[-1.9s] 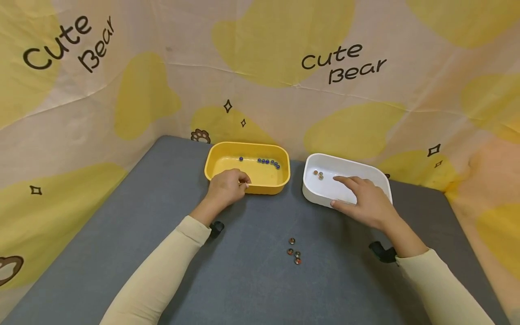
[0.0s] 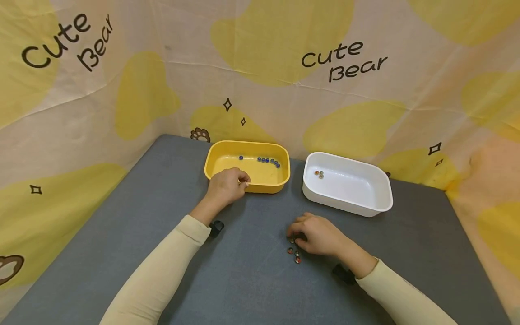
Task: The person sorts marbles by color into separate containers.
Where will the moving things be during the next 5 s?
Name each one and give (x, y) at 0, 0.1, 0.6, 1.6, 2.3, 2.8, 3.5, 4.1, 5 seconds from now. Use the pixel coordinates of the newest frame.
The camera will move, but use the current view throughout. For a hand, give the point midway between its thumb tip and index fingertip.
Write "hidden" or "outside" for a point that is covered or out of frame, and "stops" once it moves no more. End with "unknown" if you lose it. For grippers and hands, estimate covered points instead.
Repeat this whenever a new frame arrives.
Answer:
amber glass marble: (292, 240) (292, 240) (292, 239) (305, 216) (321, 192) (327, 184) (329, 180) (330, 183) (324, 180)
right hand: (290, 240) (290, 240) (290, 241) (302, 219) (319, 193) (325, 184) (327, 181) (328, 184) (328, 179)

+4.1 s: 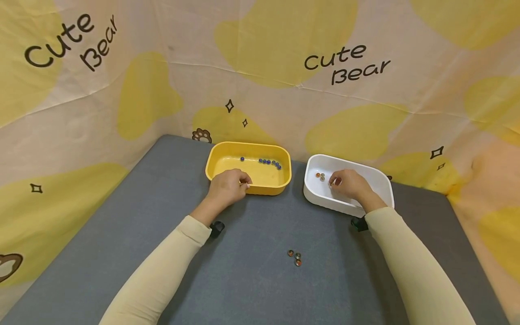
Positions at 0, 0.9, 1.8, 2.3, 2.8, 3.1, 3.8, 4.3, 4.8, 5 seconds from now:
right hand: (329, 186) (329, 182) (333, 180) (335, 188) (327, 207) (318, 223) (300, 258) (297, 265) stops

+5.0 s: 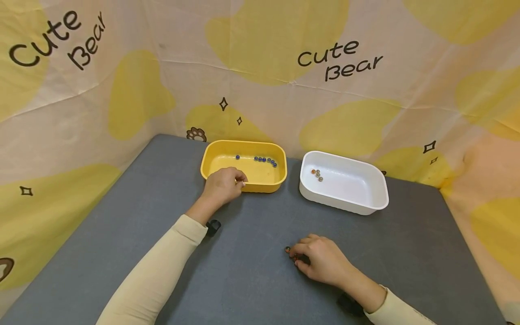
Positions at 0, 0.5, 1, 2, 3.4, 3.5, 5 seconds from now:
orange glass marble: (294, 259) (294, 258) (300, 249) (317, 217) (332, 174) (332, 174) (332, 181)
right hand: (292, 261) (293, 261) (299, 251) (316, 217) (331, 175) (332, 175) (331, 182)

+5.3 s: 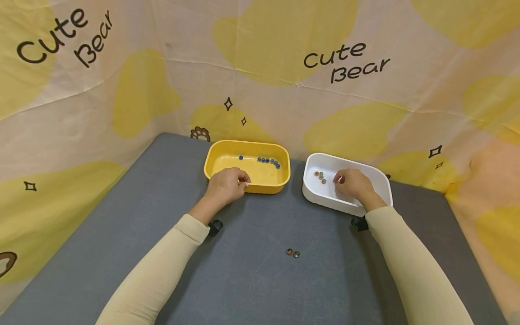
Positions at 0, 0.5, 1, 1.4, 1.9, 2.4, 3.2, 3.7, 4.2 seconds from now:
right hand: (334, 184) (334, 179) (336, 180) (337, 187) (333, 204) (319, 224) (299, 251) (296, 254) (296, 255)

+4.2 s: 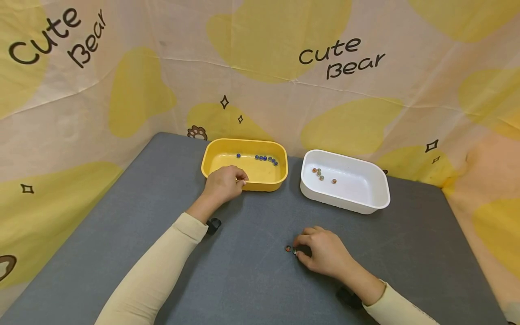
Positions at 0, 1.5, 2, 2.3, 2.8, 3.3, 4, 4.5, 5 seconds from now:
green and amber glass marble: (296, 251) (305, 227) (312, 208) (318, 197) (326, 180) (336, 175) (340, 178) stops
right hand: (294, 252) (304, 228) (313, 208) (319, 198) (327, 182) (337, 176) (341, 180) (341, 182) (339, 178)

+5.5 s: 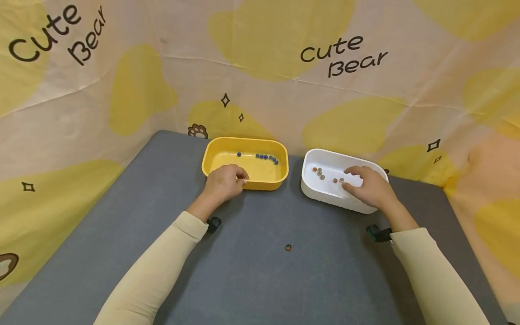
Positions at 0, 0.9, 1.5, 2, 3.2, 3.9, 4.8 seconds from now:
red-orange glass marble: (288, 247) (288, 247) (290, 247) (289, 246) (308, 212) (324, 184) (339, 181)
right hand: (342, 178) (313, 220) (290, 244) (287, 248) (305, 214) (322, 185) (338, 182)

